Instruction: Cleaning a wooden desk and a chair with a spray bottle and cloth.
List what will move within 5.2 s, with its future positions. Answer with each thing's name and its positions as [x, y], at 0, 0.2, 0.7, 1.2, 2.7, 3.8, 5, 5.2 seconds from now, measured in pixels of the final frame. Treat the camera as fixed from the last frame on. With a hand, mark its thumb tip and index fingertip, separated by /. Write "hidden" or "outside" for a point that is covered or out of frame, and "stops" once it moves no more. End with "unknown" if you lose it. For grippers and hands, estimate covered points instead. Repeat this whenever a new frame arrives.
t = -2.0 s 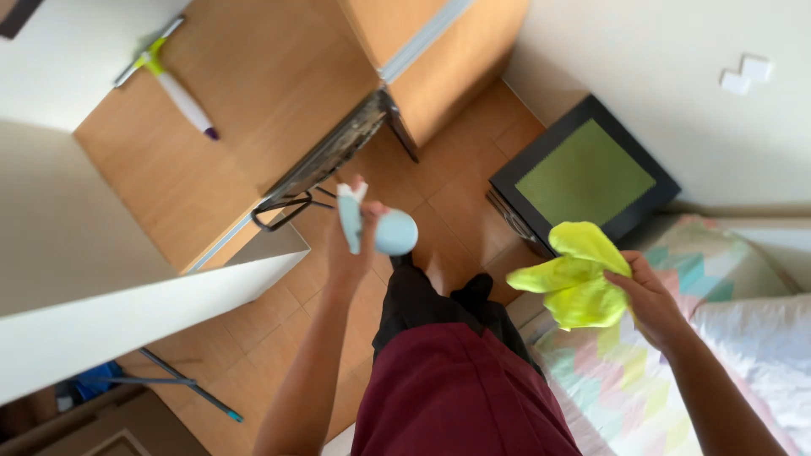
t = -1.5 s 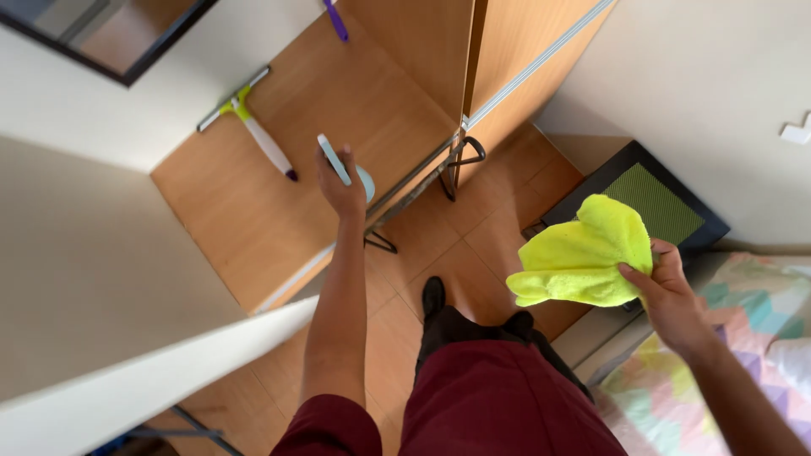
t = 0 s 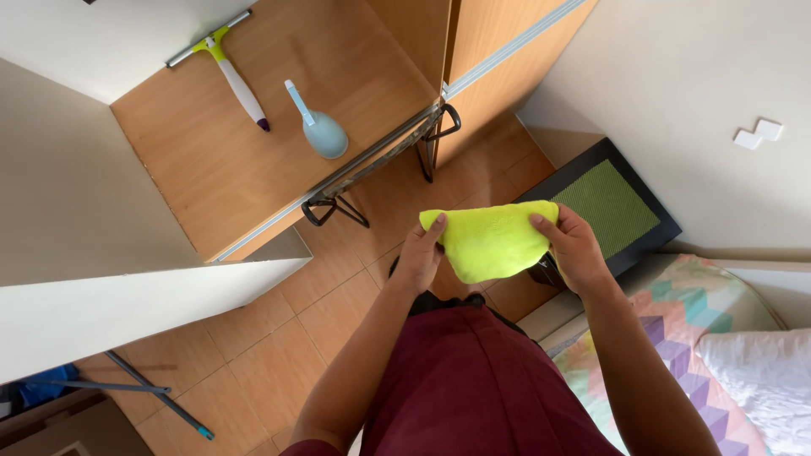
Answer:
neon yellow cloth: [492, 238] [500, 213] [528, 204] [507, 222] [409, 211] [387, 51] [307, 67] [309, 72]
multicolored duster with purple handle: outside outside outside outside hidden outside [78, 78] [102, 84]
left hand: [443, 217]/[456, 221] [451, 223]/[447, 217] [463, 205]/[469, 172] [459, 186]/[470, 203] [359, 209]/[358, 199] outside [101, 80]/[108, 78] [118, 81]/[109, 78]
right hand: [538, 215]/[527, 212] [544, 218]/[553, 219] [598, 219]/[597, 192] [561, 200]/[539, 202] [453, 195]/[446, 192] [394, 42]/[398, 40] [312, 53]/[310, 46] [316, 60]/[314, 53]

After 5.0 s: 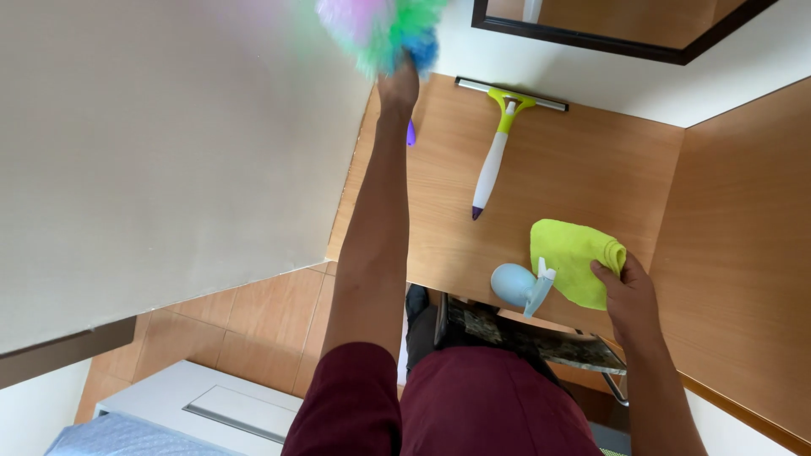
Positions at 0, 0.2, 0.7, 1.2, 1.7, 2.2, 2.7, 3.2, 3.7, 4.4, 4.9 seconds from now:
light blue spray bottle: [521, 286] [521, 286] [521, 286] [536, 287] [577, 230] [510, 222] [467, 220] [460, 224] [430, 233] [432, 234] [438, 243]
neon yellow cloth: [575, 258] [571, 260] [571, 252] [656, 212] [619, 244] [575, 253] [517, 268] [538, 260] [555, 258] [580, 255] [557, 164]
multicolored duster with purple handle: [387, 32] [394, 37] [330, 24] stops
left hand: [400, 46]/[405, 44] [407, 44]/[402, 34] [447, 176]/[425, 158] [553, 297]/[544, 249] [598, 232]/[602, 194] [529, 219]/[533, 185] [488, 220]/[500, 205] [475, 222]/[488, 201] [442, 235]/[453, 212] [445, 237]/[456, 210] [451, 242]/[458, 223]
right hand: [595, 263]/[597, 245] [589, 267]/[593, 250] [592, 260]/[595, 244] [631, 265]/[639, 242] [578, 254]/[592, 236] [533, 260]/[553, 241] [468, 248]/[505, 249] [504, 236]/[542, 246] unknown

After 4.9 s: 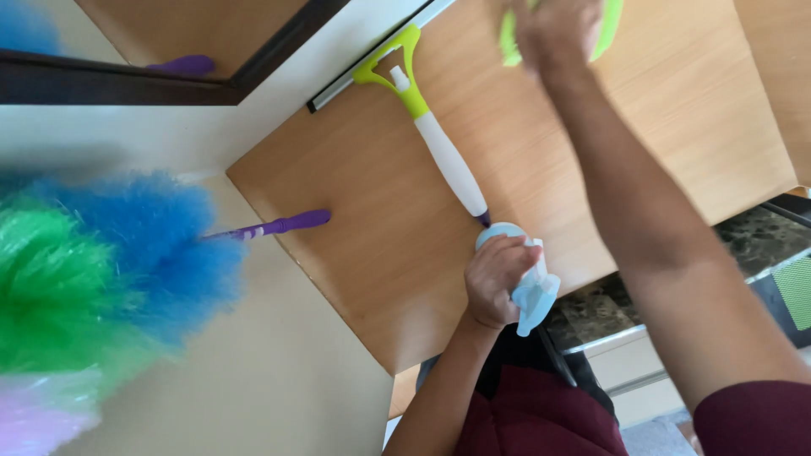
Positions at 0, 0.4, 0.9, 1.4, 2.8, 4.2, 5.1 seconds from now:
light blue spray bottle: [523, 275] [516, 275] [518, 277] [517, 279] [439, 411] [712, 185] [688, 198]
neon yellow cloth: [560, 25] [463, 64] [494, 137] [565, 163] [495, 280] [744, 406] [744, 406]
green and white squeegee: [428, 127] [428, 127] [428, 127] [428, 127] [428, 127] [428, 127] [442, 168]
left hand: [546, 273]/[537, 249] [530, 269]/[522, 242] [538, 270]/[529, 237] [528, 263]/[525, 236] [447, 369]/[434, 342] [733, 187]/[633, 158] [688, 201]/[620, 190]
right hand: [500, 11]/outside [442, 100]/[441, 45] [490, 175]/[476, 135] [532, 194]/[532, 152] [469, 263]/[476, 216] [657, 200]/[623, 137] [439, 160]/[429, 143]

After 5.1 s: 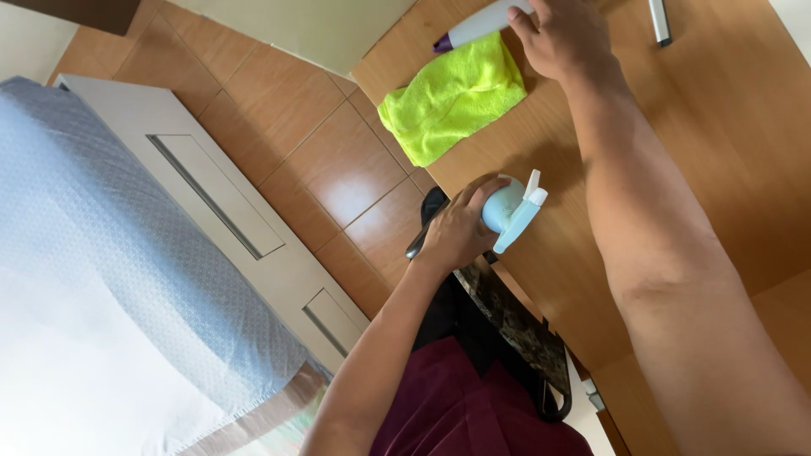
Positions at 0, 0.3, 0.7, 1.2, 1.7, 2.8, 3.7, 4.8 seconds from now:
light blue spray bottle: [511, 210] [514, 214] [511, 211] [511, 211] [599, 223] [658, 257] [700, 308] [700, 308]
neon yellow cloth: [452, 99] [452, 99] [452, 99] [531, 75] [549, 92] [536, 106] [549, 93] outside
green and white squeegee: [507, 15] [665, 76] [737, 251] [724, 277] stops
left hand: [496, 237]/[503, 180] [494, 242]/[505, 179] [466, 170]/[472, 126] [497, 157]/[498, 97] [508, 153]/[488, 92] [504, 164]/[483, 91] [422, 101]/[422, 86] [557, 170]/[554, 134]
right hand: [512, 16]/[527, 5] [621, 81]/[636, 73] [686, 259]/[684, 250] [488, 247]/[566, 188] [599, 196]/[613, 177] [668, 242]/[722, 240] [486, 101]/[531, 70] outside

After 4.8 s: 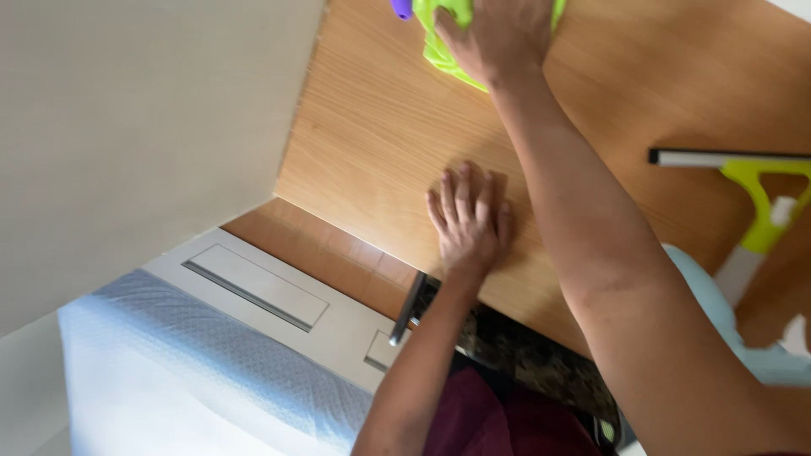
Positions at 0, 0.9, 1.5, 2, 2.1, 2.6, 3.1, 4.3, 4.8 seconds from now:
neon yellow cloth: [482, 35] [721, 72] [749, 138] [749, 138] [749, 138] [749, 138] [749, 138] [728, 94] [588, 30]
multicolored duster with purple handle: [402, 8] outside outside outside outside outside outside outside outside
left hand: [506, 207]/[487, 173] [414, 57]/[423, 87] [610, 211]/[599, 193] [673, 274]/[677, 220] [662, 276]/[675, 233] [611, 273]/[619, 236] [599, 276]/[604, 242] [452, 212]/[442, 183] [320, 195]/[297, 192]
right hand: [441, 16]/[492, 14] [665, 58]/[751, 33] [805, 291]/[793, 210] outside outside outside outside [622, 107]/[708, 71] [514, 37]/outside

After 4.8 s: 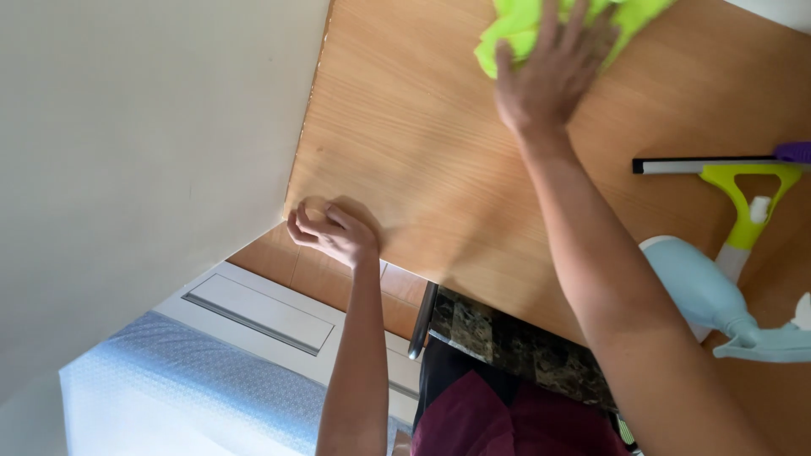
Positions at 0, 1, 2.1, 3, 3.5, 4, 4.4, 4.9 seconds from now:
light blue spray bottle: [710, 298] [710, 298] [710, 298] [710, 298] [710, 298] [712, 304] [528, 308] [466, 300]
neon yellow cloth: [564, 28] [368, 136] outside [399, 4] [336, 238] [357, 241] [353, 317] [361, 354]
left hand: [322, 206]/[298, 205] [327, 203]/[299, 202] [321, 213]/[292, 205] [331, 237]/[305, 236] [357, 244]/[312, 253] [370, 233]/[315, 239] [361, 310]/[332, 295] [371, 346]/[346, 333]
right hand: [495, 41]/outside [355, 213]/[346, 161] [381, 38]/outside [392, 9]/outside [371, 280]/[358, 256] [690, 307]/outside [509, 299]/[513, 250] [437, 281]/[437, 276]

